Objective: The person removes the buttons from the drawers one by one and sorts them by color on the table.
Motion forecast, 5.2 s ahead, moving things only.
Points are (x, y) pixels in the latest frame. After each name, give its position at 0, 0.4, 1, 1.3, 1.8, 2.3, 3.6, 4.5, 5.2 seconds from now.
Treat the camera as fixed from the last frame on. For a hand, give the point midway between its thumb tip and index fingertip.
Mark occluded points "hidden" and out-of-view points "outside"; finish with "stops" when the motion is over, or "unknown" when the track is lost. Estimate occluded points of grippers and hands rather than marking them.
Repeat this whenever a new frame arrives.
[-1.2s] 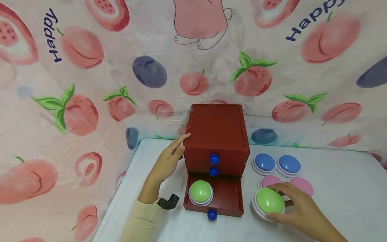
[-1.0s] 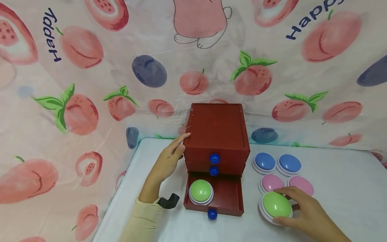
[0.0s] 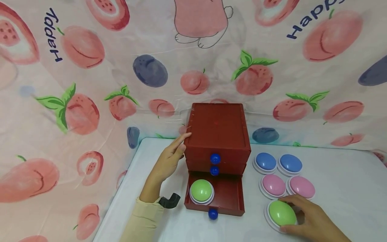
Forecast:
green round button: (201, 192) (201, 192) (201, 192) (201, 192) (201, 192) (201, 192) (201, 192) (214, 191) (230, 189)
right hand: (278, 213) (278, 211) (277, 209) (277, 208) (256, 196) (220, 191) (200, 189) (211, 190) (227, 188)

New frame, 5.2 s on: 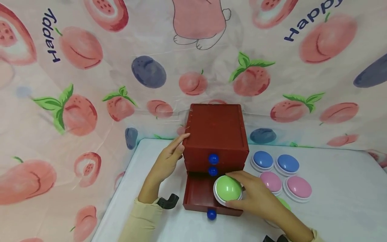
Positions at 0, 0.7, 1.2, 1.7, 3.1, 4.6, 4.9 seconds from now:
green round button: (228, 190) (285, 193) (309, 208) (313, 219) (309, 215) stops
right hand: (225, 189) (283, 192) (307, 206) (311, 217) (286, 201) (206, 206) (205, 206)

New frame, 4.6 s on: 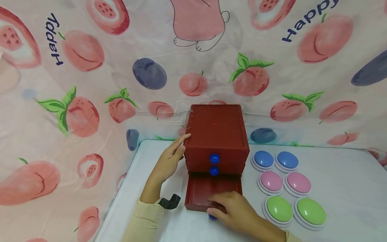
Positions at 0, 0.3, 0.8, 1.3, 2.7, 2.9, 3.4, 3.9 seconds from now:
red drawer with blue knob: (214, 195) (214, 194) (214, 187) (214, 181) (214, 182) (214, 181) (214, 178) (214, 175)
right hand: (208, 205) (206, 205) (207, 198) (208, 188) (208, 197) (208, 195) (208, 189) (209, 181)

